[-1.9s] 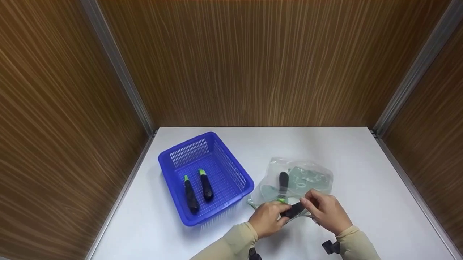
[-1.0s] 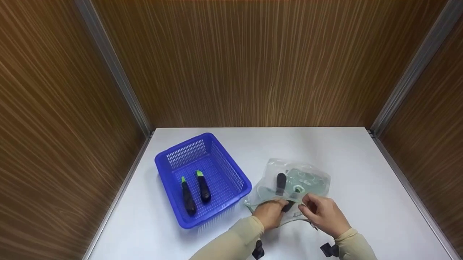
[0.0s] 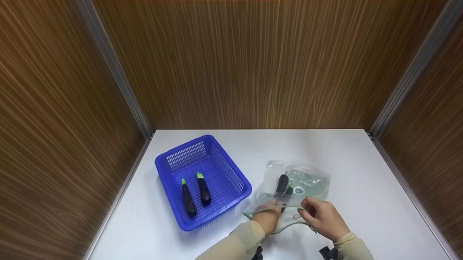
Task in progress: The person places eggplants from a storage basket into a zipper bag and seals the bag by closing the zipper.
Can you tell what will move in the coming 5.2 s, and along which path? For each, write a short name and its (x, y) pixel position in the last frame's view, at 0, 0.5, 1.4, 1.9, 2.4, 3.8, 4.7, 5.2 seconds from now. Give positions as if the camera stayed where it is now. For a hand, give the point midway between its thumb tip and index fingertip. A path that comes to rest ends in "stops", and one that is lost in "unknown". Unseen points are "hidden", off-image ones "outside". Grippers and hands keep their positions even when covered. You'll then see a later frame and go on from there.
clear zipper bag with green trim: (291, 194) (291, 194) (292, 194) (292, 195) (292, 196) (291, 191) (286, 175) (285, 173)
left hand: (282, 207) (282, 212) (292, 219) (291, 215) (283, 210) (238, 187) (217, 186) (213, 190)
right hand: (304, 209) (303, 208) (304, 208) (306, 207) (305, 206) (315, 200) (310, 195) (311, 195)

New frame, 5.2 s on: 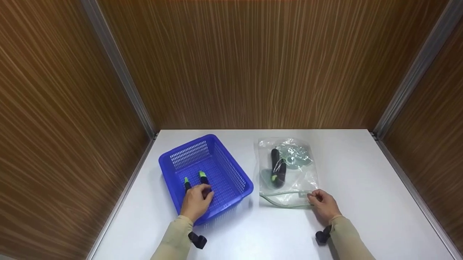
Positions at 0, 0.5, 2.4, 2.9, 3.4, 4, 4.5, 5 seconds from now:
dark eggplant with green stem: (189, 191) (189, 191) hidden (196, 190) (194, 192) (195, 187) (197, 177) (201, 168)
left hand: (216, 188) (208, 178) unknown

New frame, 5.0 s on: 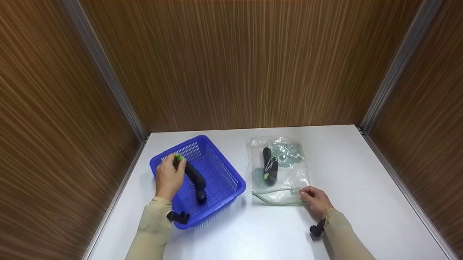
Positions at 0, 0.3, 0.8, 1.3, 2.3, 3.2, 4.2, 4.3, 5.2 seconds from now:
clear zipper bag with green trim: (279, 170) (279, 171) (278, 170) (279, 171) (280, 174) (279, 177) (279, 182) stops
dark eggplant with green stem: (192, 173) (202, 172) (224, 179) (235, 180) (257, 190) (269, 195) (273, 189) (273, 190) (272, 185)
left hand: (188, 156) (199, 158) (221, 167) (233, 172) (257, 187) (272, 197) (281, 203) stops
right hand: (304, 191) (304, 192) (303, 192) (303, 193) (300, 188) (296, 191) (293, 196) (292, 197) (292, 200)

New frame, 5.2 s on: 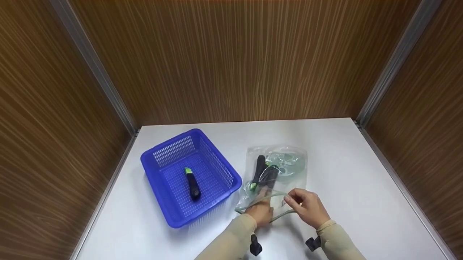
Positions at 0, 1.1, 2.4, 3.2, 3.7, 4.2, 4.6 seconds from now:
left hand: (275, 197) (277, 205) (249, 179) (213, 163) (201, 162) (195, 166) (195, 172)
right hand: (289, 197) (290, 197) (291, 197) (294, 198) (296, 199) stops

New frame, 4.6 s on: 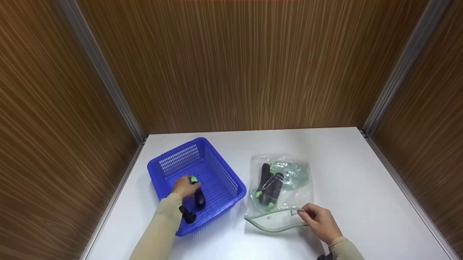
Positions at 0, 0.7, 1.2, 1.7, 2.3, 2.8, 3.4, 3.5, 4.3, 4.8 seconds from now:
dark eggplant with green stem: (198, 193) (198, 193) (198, 192) (198, 191) (199, 187) (201, 178) (207, 171) (210, 170) (227, 172) (238, 178)
left hand: (200, 180) (203, 191) (204, 195) (203, 196) (202, 192) (206, 183) (210, 176) (212, 176) (227, 181) (237, 185)

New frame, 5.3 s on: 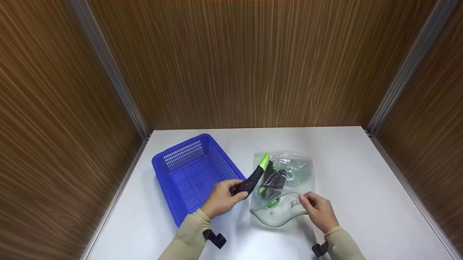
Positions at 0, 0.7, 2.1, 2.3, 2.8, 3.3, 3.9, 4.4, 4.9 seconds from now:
dark eggplant with green stem: (253, 178) (269, 192) (274, 210) (274, 207) (282, 203) (286, 199) (283, 198) stops
left hand: (250, 186) (263, 197) (269, 215) (270, 212) (275, 205) (283, 203) stops
right hand: (304, 197) (301, 194) (300, 187) (297, 188) (294, 190) (293, 193) (296, 197) stops

